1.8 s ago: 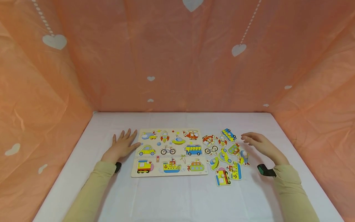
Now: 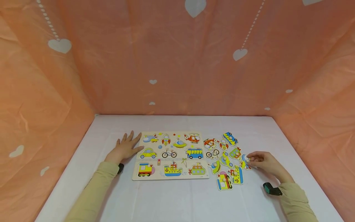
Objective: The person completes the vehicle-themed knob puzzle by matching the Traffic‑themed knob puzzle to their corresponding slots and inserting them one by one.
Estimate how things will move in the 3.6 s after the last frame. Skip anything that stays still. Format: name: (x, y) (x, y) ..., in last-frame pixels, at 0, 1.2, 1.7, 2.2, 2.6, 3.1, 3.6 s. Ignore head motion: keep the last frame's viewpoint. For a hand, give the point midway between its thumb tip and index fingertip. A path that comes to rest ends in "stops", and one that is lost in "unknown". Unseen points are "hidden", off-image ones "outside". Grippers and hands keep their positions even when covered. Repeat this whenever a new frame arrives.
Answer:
airplane puzzle piece: (245, 162) (248, 160) (248, 160) (244, 154) (228, 144) (207, 137) (189, 137)
right hand: (245, 161) (246, 159) (247, 160) (243, 152) (226, 144) (205, 137) (188, 135)

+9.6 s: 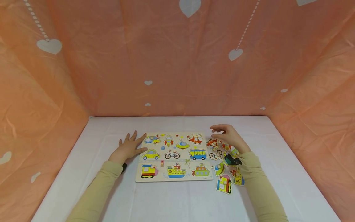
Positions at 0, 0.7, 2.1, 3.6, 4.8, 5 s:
rocket puzzle piece: (226, 147) (226, 147) (226, 147) (226, 146) (223, 137) (220, 135)
right hand: (209, 132) (223, 139) (225, 144) (225, 145) (222, 136) (219, 134)

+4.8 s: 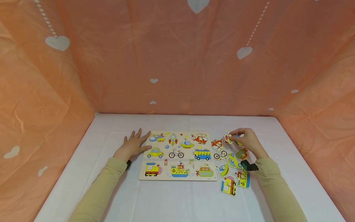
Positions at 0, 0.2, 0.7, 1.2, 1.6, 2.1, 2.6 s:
rocket puzzle piece: (228, 138) (226, 135) (221, 134) (213, 133) (209, 134) (199, 136) (190, 138)
right hand: (227, 136) (225, 135) (219, 134) (212, 133) (208, 133) (198, 135) (189, 137)

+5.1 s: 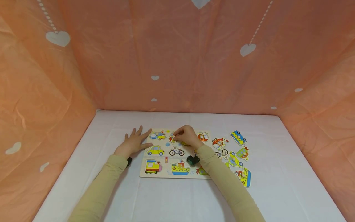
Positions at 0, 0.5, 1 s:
right hand: (171, 138) (171, 137) (180, 134)

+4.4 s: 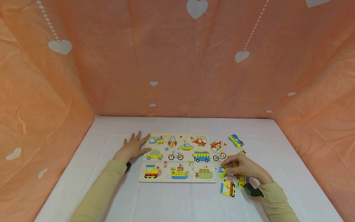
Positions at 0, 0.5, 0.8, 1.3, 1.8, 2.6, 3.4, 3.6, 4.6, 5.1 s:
flying saucer puzzle piece: (222, 171) (222, 172) (222, 172) (223, 172) (222, 170) (217, 159) (203, 150) (199, 149) (188, 146) (186, 146)
right hand: (221, 169) (220, 170) (220, 170) (220, 171) (220, 169) (215, 158) (201, 148) (198, 147) (187, 146) (185, 147)

